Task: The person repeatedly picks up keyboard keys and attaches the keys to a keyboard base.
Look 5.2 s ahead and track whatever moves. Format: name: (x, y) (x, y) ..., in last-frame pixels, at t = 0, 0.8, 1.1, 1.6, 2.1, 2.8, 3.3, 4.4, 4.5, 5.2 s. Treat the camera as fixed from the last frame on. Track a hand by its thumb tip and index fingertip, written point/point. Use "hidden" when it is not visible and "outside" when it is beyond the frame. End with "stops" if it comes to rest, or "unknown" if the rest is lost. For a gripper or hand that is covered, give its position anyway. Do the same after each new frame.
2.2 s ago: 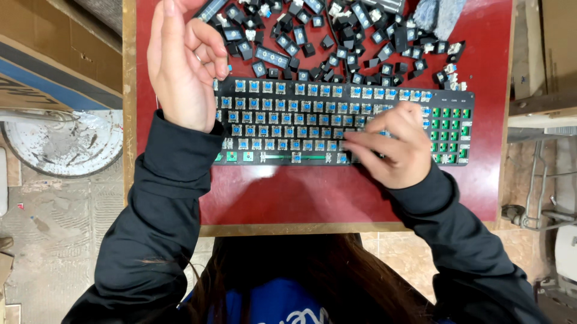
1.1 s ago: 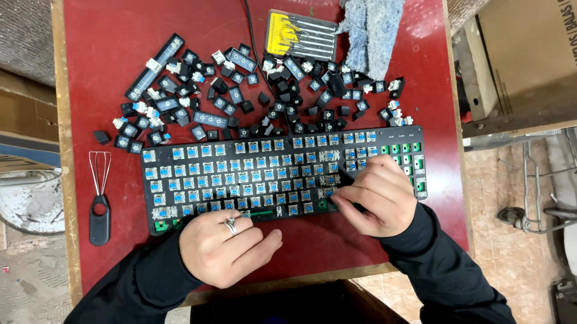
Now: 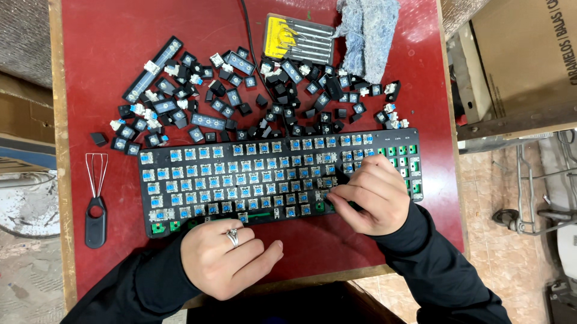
blue and white key switch: (196, 80) (196, 80) (196, 80) (202, 78) (208, 75) (220, 126) (214, 202) (187, 226) (189, 225) (195, 224)
left hand: (269, 252)/(279, 244) (271, 257)/(281, 245) (269, 258)/(278, 249) (261, 271)/(268, 266) (262, 289)/(269, 277) (276, 289)/(281, 285) outside (112, 309)/(119, 299) stops
right hand: (328, 190)/(333, 193) (329, 187)/(336, 190) (311, 179)/(317, 182) (195, 89)/(195, 83) (206, 78)/(208, 71) (215, 132)/(209, 123) (210, 211)/(208, 203) (180, 233)/(181, 227) (179, 233)/(183, 228) (237, 207)/(236, 207)

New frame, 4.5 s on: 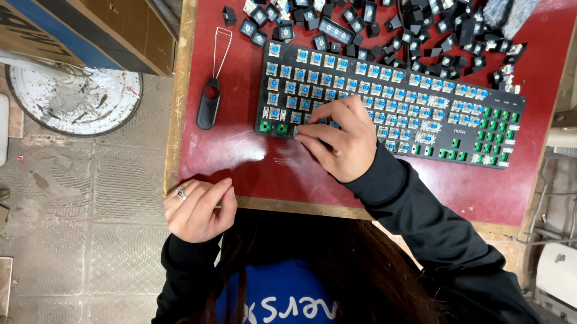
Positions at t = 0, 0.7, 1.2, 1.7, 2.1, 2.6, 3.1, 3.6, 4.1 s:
blue and white key switch: hidden hidden hidden hidden hidden (285, 10) (306, 27) (280, 131) (280, 129)
right hand: (296, 133)/(299, 130) (375, 117)/(375, 116) (417, 99)/(419, 97) (378, 56)/(375, 56) (305, 11)/(305, 9) (291, 14)/outside (309, 31)/(300, 25) (280, 135)/(283, 129) (280, 130)/(283, 127)

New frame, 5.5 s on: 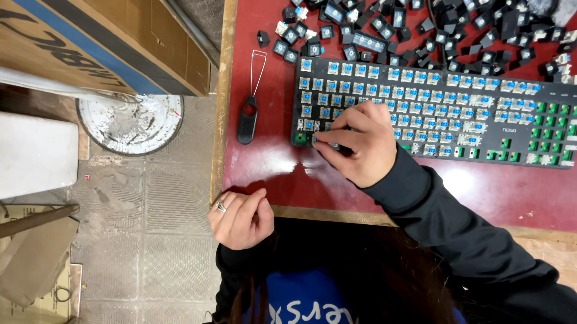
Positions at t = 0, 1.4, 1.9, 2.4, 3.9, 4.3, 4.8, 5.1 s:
blue and white key switch: hidden (322, 50) (306, 141) stops
left hand: (264, 198)/(266, 190) (267, 190)/(269, 186) (269, 195)/(268, 188) (269, 200)/(269, 192) (268, 199)/(269, 192) (268, 203)/(269, 197) (245, 193)/(254, 192) (230, 191)/(227, 181)
right hand: (318, 136)/(319, 137) (322, 58)/(314, 49) (306, 143)/(302, 136) (302, 144)/(301, 139) (305, 140)/(313, 133) (432, 123)/(436, 123) (531, 124)/(532, 124) (566, 67)/(561, 61)

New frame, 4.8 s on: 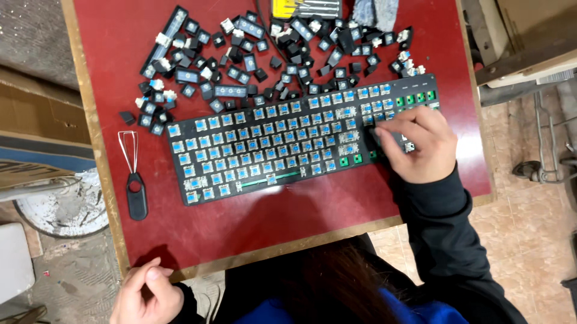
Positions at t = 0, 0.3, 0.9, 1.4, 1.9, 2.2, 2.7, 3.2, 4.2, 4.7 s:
blue and white key switch: (405, 57) (404, 53) (403, 48) (356, 157) (346, 163) (347, 163) (347, 165) (348, 166) (340, 164) (340, 164)
left hand: (146, 269)/(160, 262) (145, 264)/(142, 255) (142, 255)/(141, 246) (150, 255)/(152, 244) (153, 253)/(156, 246) (154, 254)/(158, 247) (155, 256)/(158, 249) (155, 258)/(158, 250) (147, 257)/(148, 246) (147, 250)/(147, 247)
right hand: (380, 124)/(380, 125) (400, 64)/(394, 60) (402, 54)/(397, 48) (357, 159)/(349, 149) (344, 168)/(345, 163) (343, 170)/(346, 162) (344, 168)/(348, 162) (348, 170)/(353, 162) (418, 98)/(425, 103) (441, 88)/(423, 90)

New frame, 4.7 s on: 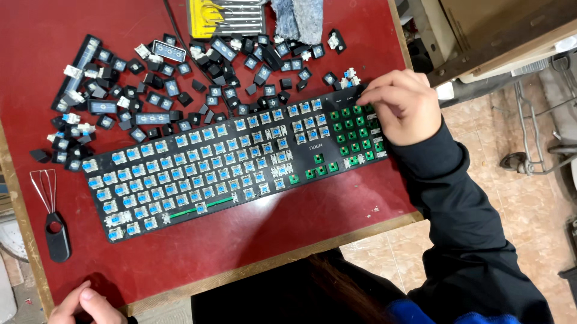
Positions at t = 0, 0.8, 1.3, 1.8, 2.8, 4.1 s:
blue and white key switch: (350, 74) (344, 75) (348, 114) (345, 119) (341, 119) (336, 118)
right hand: (378, 100)/(360, 104) (348, 75)/(345, 66) (348, 115)/(344, 108) (345, 120)/(341, 115) (344, 114)/(338, 113) (335, 117)/(336, 113)

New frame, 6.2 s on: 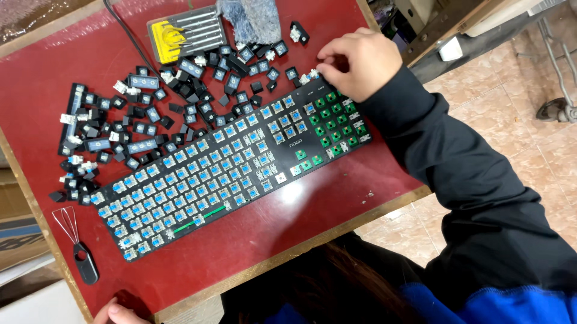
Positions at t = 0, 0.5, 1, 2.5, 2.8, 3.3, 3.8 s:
blue and white key switch: (315, 74) (309, 74) (316, 102) (318, 120) stops
right hand: (320, 60)/(321, 53) (312, 71)/(312, 67) (314, 102)/(314, 98) (312, 126)/(317, 114) (320, 125)/(316, 112) (317, 120)/(318, 117) (316, 121)/(317, 115)

